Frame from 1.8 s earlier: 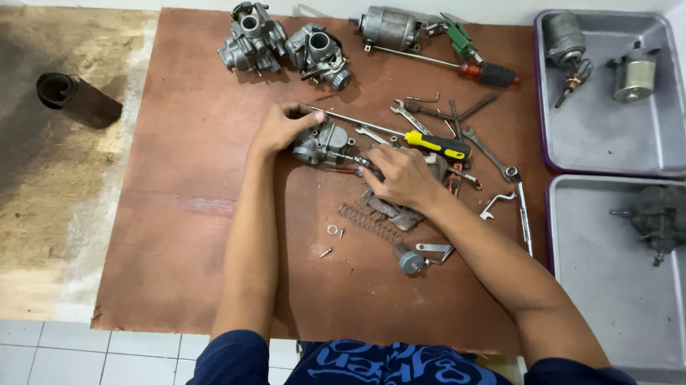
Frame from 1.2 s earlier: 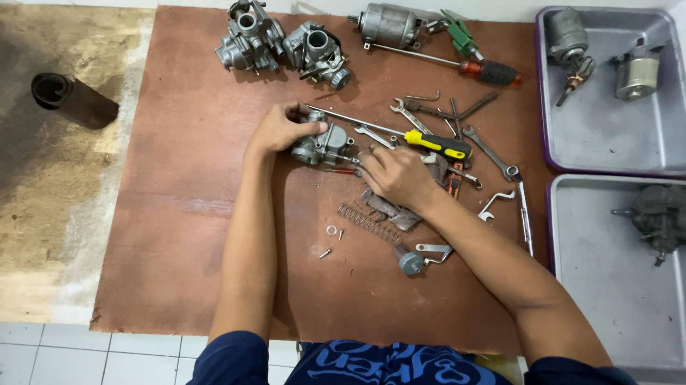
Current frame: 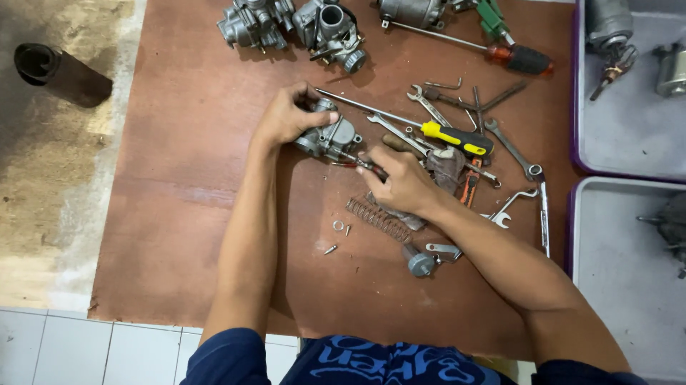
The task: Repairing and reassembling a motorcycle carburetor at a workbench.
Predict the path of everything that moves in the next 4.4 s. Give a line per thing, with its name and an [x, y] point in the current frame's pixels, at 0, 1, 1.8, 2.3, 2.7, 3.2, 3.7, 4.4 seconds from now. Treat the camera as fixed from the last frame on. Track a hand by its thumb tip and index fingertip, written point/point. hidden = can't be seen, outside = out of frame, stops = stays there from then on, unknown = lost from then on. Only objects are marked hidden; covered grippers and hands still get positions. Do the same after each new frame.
gray metal carburetor body: [328, 135] [326, 138] [330, 118] [336, 116] [339, 130] [338, 144] [338, 145] [337, 150]
short dark-handled screwdriver: [368, 166] [361, 165] [381, 114] [382, 112] [378, 134] [380, 163] [397, 158] [392, 164]
left hand: [335, 123]/[322, 103] [333, 127]/[322, 106] [337, 117]/[315, 85] [340, 126]/[320, 85] [325, 153]/[335, 93] [332, 149]/[341, 120] [329, 148]/[336, 122] [329, 150]/[337, 129]
right hand: [361, 171]/[362, 162] [358, 167]/[359, 160] [361, 134]/[381, 119] [359, 134]/[385, 110] [358, 154]/[376, 125] [365, 172]/[374, 155] [388, 159]/[389, 146] [381, 166]/[383, 151]

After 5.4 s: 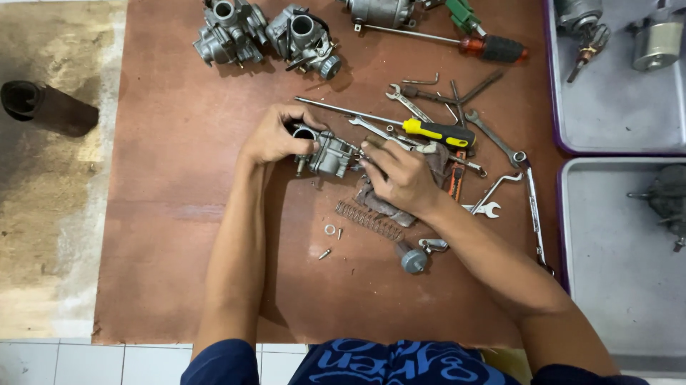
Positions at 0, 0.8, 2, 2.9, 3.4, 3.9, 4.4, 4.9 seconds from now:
short dark-handled screwdriver: [371, 161] [377, 156] [374, 157] [373, 159] [386, 148] hidden hidden hidden
left hand: [318, 150]/[320, 129] [317, 154]/[320, 134] [322, 153]/[324, 134] [322, 152]/[323, 133] [317, 151]/[325, 123] [270, 99]/[328, 112] [228, 90]/[303, 80] [241, 92]/[306, 87]
right hand: [365, 158]/[361, 149] [369, 162]/[368, 149] [367, 158]/[359, 152] [365, 159]/[358, 153] [382, 152]/[384, 136] [361, 164]/[366, 139] [333, 179]/[341, 134] [342, 181]/[344, 150]

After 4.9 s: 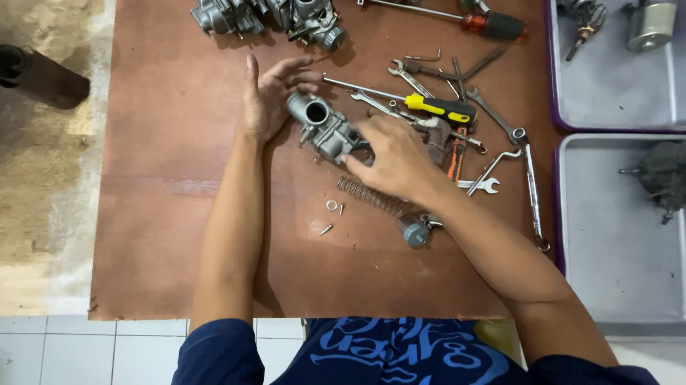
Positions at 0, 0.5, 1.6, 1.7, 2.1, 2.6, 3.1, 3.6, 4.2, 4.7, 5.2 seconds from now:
gray metal carburetor body: [325, 126] [325, 129] [325, 129] [325, 129] [325, 129] [319, 127] [303, 112] [304, 113] [307, 111] [315, 113] [314, 114]
long coil spring: [370, 197] [370, 197] [359, 189] [359, 190] [360, 184] [331, 113] [343, 114] [349, 116] [431, 64] [367, 40] [299, 55]
left hand: [246, 61]/[312, 60] [263, 65]/[313, 64] [263, 64]/[311, 63] [264, 66]/[312, 64] [260, 63]/[308, 62] [255, 63]/[308, 59] [245, 58]/[303, 51] [288, 107]/[316, 69] [290, 110]/[306, 80] [311, 127]/[320, 87] [312, 125]/[314, 96]
right hand: [349, 160]/[351, 127] [350, 177]/[351, 145] [352, 195]/[362, 174] [347, 199]/[363, 174] [352, 196]/[367, 182] [312, 129]/[313, 95] [318, 128]/[314, 89] [328, 131]/[324, 96] [468, 17]/[409, 8] [372, 18]/outside [287, 40]/[286, 4]

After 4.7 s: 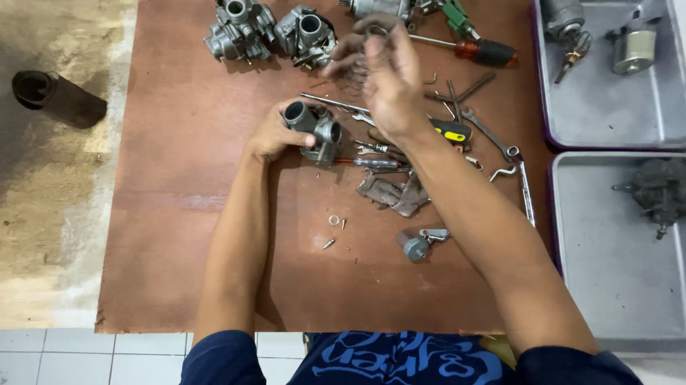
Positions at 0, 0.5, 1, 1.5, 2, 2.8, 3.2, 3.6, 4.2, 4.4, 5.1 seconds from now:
gray metal carburetor body: [315, 133] [314, 134] [311, 131] [313, 132] [332, 142] [335, 140] [336, 142] [335, 142] [335, 144] [334, 144] [332, 135]
long coil spring: [362, 62] [301, 75] [323, 76] [335, 124] [370, 139] [371, 142] [341, 153] [340, 152] [342, 154] [335, 140] [335, 140]
round gray carburetor cap: [416, 249] [416, 249] [416, 249] [416, 249] [416, 249] [416, 249] [416, 249] [416, 249] [416, 249] [416, 249] [401, 229]
left hand: [311, 145]/[320, 108] [312, 142]/[315, 116] [272, 96]/[315, 104] [267, 88]/[315, 104] [317, 119]/[333, 123] [316, 106]/[336, 118] [320, 104]/[337, 116] [321, 104]/[338, 118] [326, 108]/[339, 120] [323, 107]/[338, 119] [312, 97]/[327, 113]
right hand: [366, 43]/[357, 23] [290, 62]/[290, 32] [306, 93]/[307, 69] [326, 150]/[318, 112] [358, 143]/[350, 124] [373, 155]/[369, 116] [341, 169]/[339, 122] [357, 170]/[352, 134] [354, 162]/[345, 146] [372, 176]/[367, 147] [389, 235]/[377, 212]

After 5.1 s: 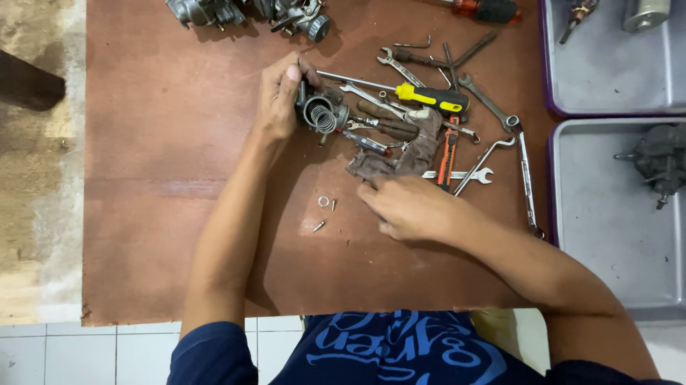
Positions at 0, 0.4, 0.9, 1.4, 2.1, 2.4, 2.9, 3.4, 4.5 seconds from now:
gray metal carburetor body: [323, 110] [321, 113] [322, 114] [320, 114] [324, 115] [327, 117] [330, 117] [332, 121] [344, 113]
metal throttle slide cylinder: [401, 224] [401, 224] [401, 224] [401, 224] [362, 173] [353, 143] [336, 143] [341, 130] [358, 109]
round gray carburetor cap: [399, 212] [393, 202] hidden hidden hidden hidden hidden hidden [404, 197]
left hand: [296, 68]/[315, 85] [294, 72]/[316, 89] [296, 72]/[316, 90] [294, 74]/[316, 91] [300, 73]/[320, 92] [306, 79]/[322, 94] [311, 77]/[323, 96] [322, 87]/[332, 97] [324, 88]/[330, 88]
right hand: [388, 217]/[375, 192] [401, 212]/[391, 188] [401, 205]/[394, 185] [394, 203]/[397, 184] [372, 185]/[370, 162] [350, 163]/[365, 132] [332, 152]/[344, 130] [338, 141]/[352, 122] [344, 119]/[357, 97]

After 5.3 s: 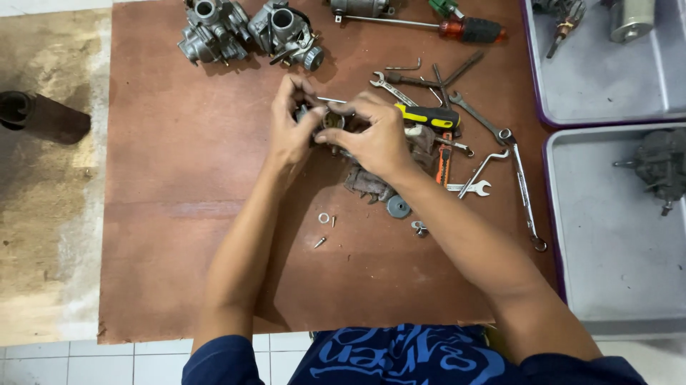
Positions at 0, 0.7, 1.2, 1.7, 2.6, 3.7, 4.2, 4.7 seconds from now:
gray metal carburetor body: [325, 124] [308, 121] [305, 126] [304, 124] [303, 123] [306, 123] [311, 115] [306, 114]
metal throttle slide cylinder: [333, 120] [311, 110] [308, 107] [306, 105] [305, 102] [308, 102] [307, 99] [298, 96]
left hand: [325, 108]/[313, 91] [298, 101]/[285, 89] [293, 99]/[280, 87] [295, 96]/[281, 87] [290, 93]/[278, 86] [297, 95]/[283, 88] [296, 93]/[282, 86] [286, 90]/[275, 88]
right hand: [318, 136]/[331, 110] [311, 125]/[309, 96] [302, 118]/[306, 97] [300, 116]/[308, 100] [295, 115]/[300, 95] [304, 113]/[302, 89] [363, 120]/[352, 99] [403, 212]/[399, 209]

